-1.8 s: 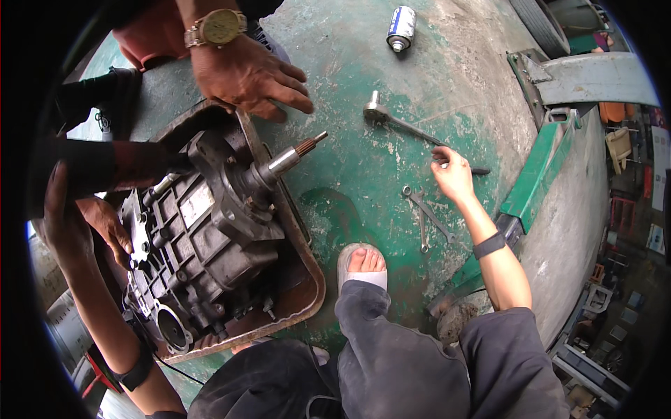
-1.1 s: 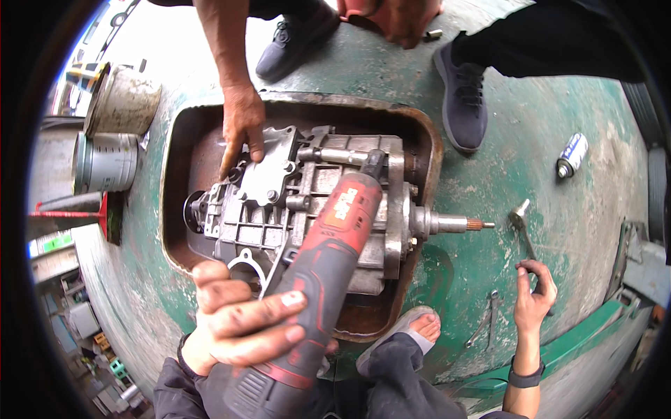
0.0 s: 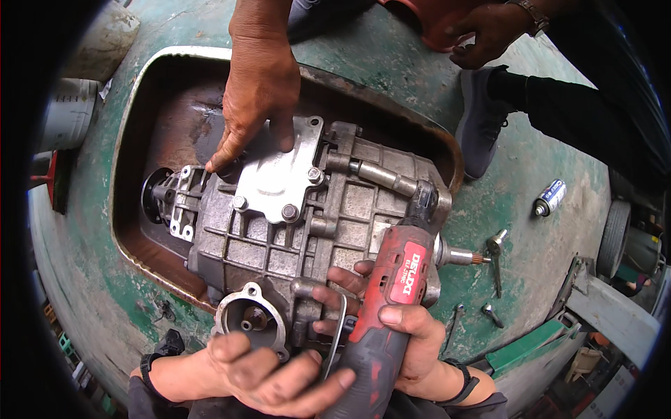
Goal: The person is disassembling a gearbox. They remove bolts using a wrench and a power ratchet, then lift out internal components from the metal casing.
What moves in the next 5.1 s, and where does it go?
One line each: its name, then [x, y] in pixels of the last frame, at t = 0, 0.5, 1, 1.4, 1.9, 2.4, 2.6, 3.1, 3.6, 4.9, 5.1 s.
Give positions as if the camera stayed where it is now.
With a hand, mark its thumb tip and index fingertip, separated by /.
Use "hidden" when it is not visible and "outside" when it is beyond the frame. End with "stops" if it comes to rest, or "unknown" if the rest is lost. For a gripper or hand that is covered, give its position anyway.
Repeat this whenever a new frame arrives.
red and black cordless power ratchet: [386, 314] [384, 321] [368, 319] [389, 327] [404, 330] hidden hidden hidden [377, 328] [364, 295] [369, 306]
left hand: [318, 376]/[346, 374] [295, 339]/[298, 289] [299, 342]/[297, 278] [305, 341]/[309, 277] [305, 345]/[309, 275] [335, 339]/[332, 281] [346, 327]/[325, 284] [167, 293]/[158, 289] [178, 325]/[166, 317] [348, 392]/[378, 383] [325, 275]/[305, 196]
right hand: [392, 315]/[354, 256] [376, 314]/[360, 261] [349, 313]/[329, 274] [370, 303]/[353, 276] [400, 281]/[360, 251] [439, 280]/[400, 250] [440, 269]/[427, 255] [440, 306]/[426, 303] [454, 276]/[458, 274] [401, 183]/[379, 144] [403, 180]/[383, 139]

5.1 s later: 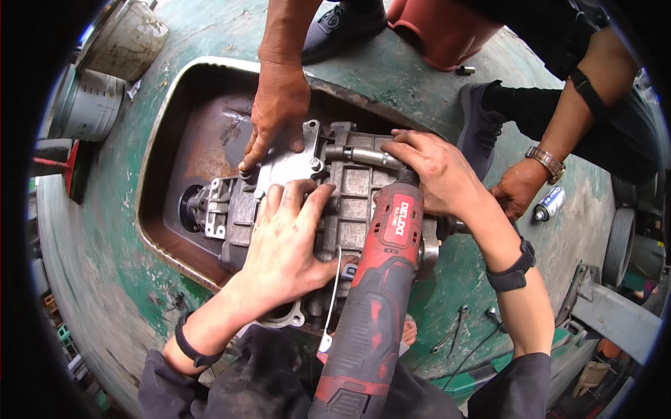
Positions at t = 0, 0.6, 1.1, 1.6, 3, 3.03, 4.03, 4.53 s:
red and black cordless power ratchet: [377, 288] [382, 289] [400, 278] [394, 289] [318, 266] [321, 267] [306, 258] [291, 249]
slim dark combination wrench: [445, 338] [445, 338] [445, 338] [445, 338] [445, 338] [445, 338] [457, 321] [476, 326]
left hand: [341, 254]/[328, 184] [338, 240]/[323, 184] [335, 235]/[324, 195] [335, 236]/[325, 198] [326, 233]/[335, 185] [331, 240]/[342, 193] [347, 286]/[362, 232] [321, 230]/[357, 227]
right hand: [407, 178]/[391, 142] [391, 170]/[395, 153] [403, 187]/[392, 154] [392, 174]/[391, 154] [391, 168]/[385, 151] [393, 167]/[385, 149] [452, 333]/[464, 327] [468, 331]/[469, 329]

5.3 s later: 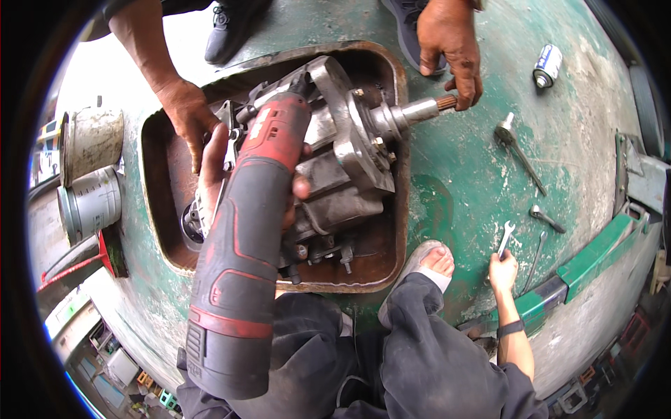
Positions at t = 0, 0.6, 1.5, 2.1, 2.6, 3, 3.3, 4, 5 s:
red and black cordless power ratchet: [252, 220] [274, 224] [293, 214] [312, 216] [320, 216] [322, 217] [333, 213] [311, 214] [314, 222]
large silver combination wrench: [503, 246] [323, 147] [261, 120] [283, 94] [234, 67] [203, 114] [226, 116] [248, 84] [207, 79]
left hand: [210, 128]/[310, 145] [246, 131]/[304, 143] [255, 138]/[303, 153] [273, 143]/[323, 157] [283, 150]/[326, 154] [287, 148]/[328, 157] [286, 148]/[336, 157] [270, 141]/[325, 154] [276, 147]/[317, 157]
right hand: [495, 255]/[497, 255] [453, 178]/[446, 153] [333, 153]/[348, 153] [337, 117]/[351, 124] [337, 50]/[355, 37] [359, 123]/[388, 119] [341, 124]/[368, 123] [349, 115]/[352, 102] [316, 79]/[334, 79]

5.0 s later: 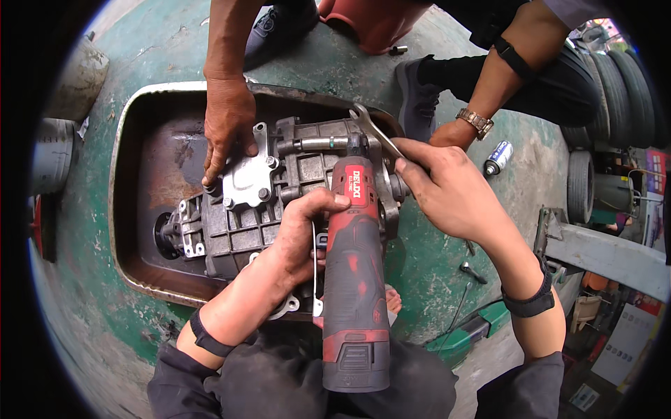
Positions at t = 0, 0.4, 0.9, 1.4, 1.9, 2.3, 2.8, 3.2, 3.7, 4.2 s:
large silver combination wrench: [391, 148] [384, 167] [379, 163] [377, 166] [379, 169] [380, 171] [374, 164] [386, 188] stops
right hand: [400, 162]/[401, 163] [401, 199]/[404, 186] [392, 196]/[395, 185] [387, 205]/[389, 189] [382, 196]/[374, 176] [392, 198]/[391, 189] [384, 203]/[390, 182] [386, 214]/[404, 190] [373, 235]/[397, 224] [388, 220]/[389, 203]

